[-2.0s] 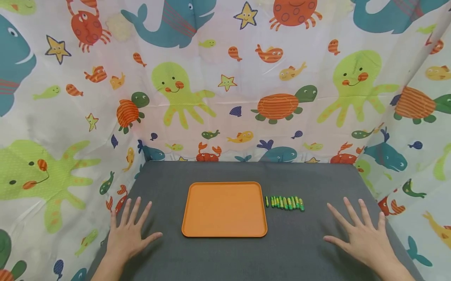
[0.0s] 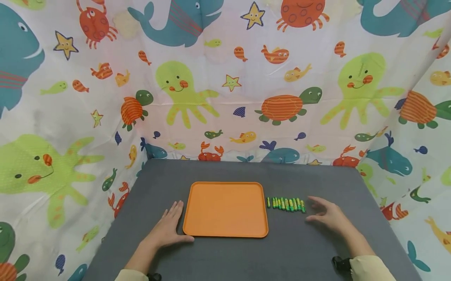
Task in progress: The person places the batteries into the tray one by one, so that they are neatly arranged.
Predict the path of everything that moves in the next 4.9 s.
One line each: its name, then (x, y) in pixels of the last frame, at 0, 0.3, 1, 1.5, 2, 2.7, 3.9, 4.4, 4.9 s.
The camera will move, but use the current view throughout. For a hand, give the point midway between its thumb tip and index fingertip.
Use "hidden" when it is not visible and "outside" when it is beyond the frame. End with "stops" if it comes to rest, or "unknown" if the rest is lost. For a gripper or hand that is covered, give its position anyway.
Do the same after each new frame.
green and yellow battery: (302, 206) (302, 206) (303, 206) (305, 205) (299, 198) (277, 196) (233, 197) (218, 198) (211, 201)
right hand: (307, 206) (304, 206) (301, 205) (303, 204) (298, 197) (276, 195) (233, 196) (220, 197) (213, 200)

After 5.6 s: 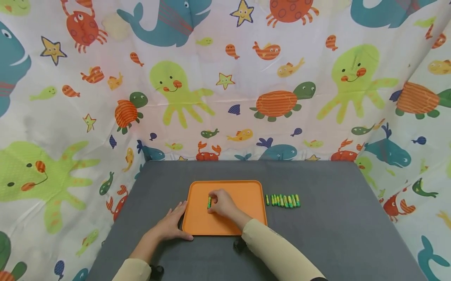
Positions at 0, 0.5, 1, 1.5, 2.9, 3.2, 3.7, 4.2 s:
right hand: (210, 202) (217, 196) (231, 191) (248, 192) (295, 194) (296, 199) (297, 200) (296, 194)

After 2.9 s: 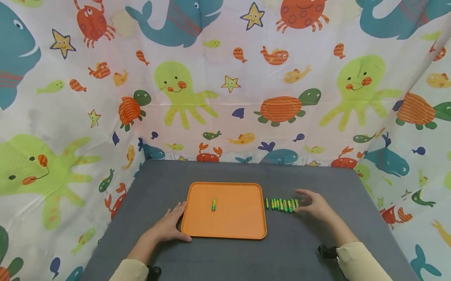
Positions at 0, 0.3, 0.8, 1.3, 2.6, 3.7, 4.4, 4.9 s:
green and yellow battery: (297, 205) (297, 205) (299, 205) (297, 200) (264, 190) (233, 193) (223, 202) (218, 204)
right hand: (295, 199) (296, 204) (297, 205) (297, 199) (264, 189) (234, 193) (223, 201) (219, 204)

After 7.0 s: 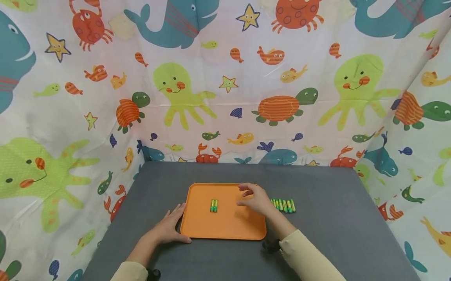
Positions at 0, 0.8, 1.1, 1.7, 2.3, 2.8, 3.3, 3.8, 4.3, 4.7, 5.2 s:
green and yellow battery: (293, 206) (293, 206) (293, 206) (293, 206) (293, 206) (293, 206) (293, 205) (295, 204) (296, 201) (291, 195) (279, 191)
right hand: (239, 194) (258, 194) (264, 194) (281, 199) (290, 202) (292, 205) (293, 206) (295, 204) (295, 200) (290, 194) (279, 191)

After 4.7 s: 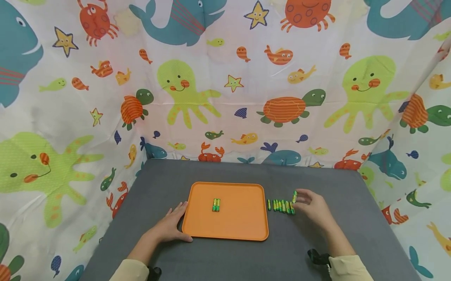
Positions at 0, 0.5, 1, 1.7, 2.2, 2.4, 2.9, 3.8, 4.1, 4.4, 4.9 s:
green and yellow battery: (295, 197) (283, 194) (270, 194) (249, 196) (235, 199) (231, 199) (223, 203) stops
right hand: (294, 196) (282, 193) (271, 193) (249, 196) (236, 199) (231, 199) (224, 202) (224, 203) (229, 200) (234, 196) (252, 192)

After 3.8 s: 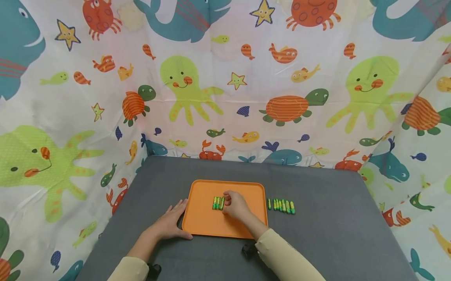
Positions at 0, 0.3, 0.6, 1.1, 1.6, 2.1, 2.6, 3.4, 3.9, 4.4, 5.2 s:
green and yellow battery: (292, 208) (292, 208) (292, 208) (292, 208) (292, 208) (292, 208) (292, 208) (296, 207) (291, 199) (280, 191) (253, 191)
right hand: (225, 202) (230, 199) (235, 194) (253, 191) (270, 192) (285, 200) (289, 206) (293, 206) (290, 199) (278, 190) (254, 191)

